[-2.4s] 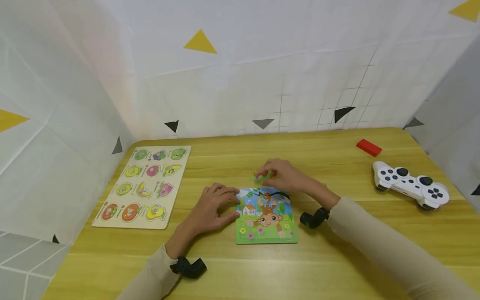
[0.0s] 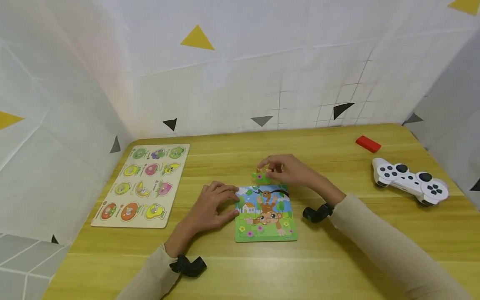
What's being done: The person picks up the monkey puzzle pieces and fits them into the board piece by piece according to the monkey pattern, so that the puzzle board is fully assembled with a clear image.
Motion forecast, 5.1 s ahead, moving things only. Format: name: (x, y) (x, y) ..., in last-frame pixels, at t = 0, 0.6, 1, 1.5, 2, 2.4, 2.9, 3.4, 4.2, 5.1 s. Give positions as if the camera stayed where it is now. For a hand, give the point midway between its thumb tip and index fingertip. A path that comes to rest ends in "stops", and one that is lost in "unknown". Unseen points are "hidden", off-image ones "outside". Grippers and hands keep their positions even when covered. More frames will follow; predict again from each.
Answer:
green puzzle piece with pink flower: (263, 176) (262, 203) (262, 220) (264, 227) stops
right hand: (267, 172) (266, 199) (266, 215) (268, 223) (266, 228) (266, 232) (266, 227) (290, 180) (293, 175) (294, 176)

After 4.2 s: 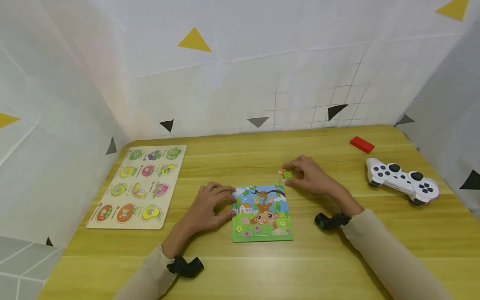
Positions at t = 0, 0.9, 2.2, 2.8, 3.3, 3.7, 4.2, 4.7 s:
puzzle piece with monkey arm and yellow flower: (286, 174) (287, 175) (290, 179) (283, 203) (280, 223) (279, 225) stops
right hand: (289, 175) (290, 176) (292, 181) (285, 205) (282, 226) (281, 228) (282, 233) (276, 228)

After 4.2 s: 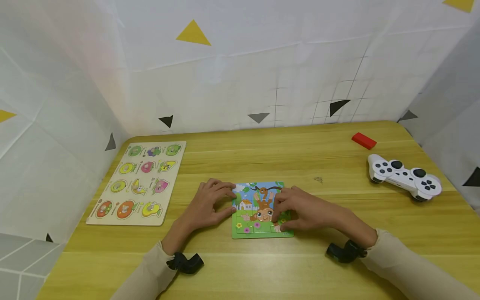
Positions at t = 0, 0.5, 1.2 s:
right hand: (283, 230) (276, 225) (275, 222)

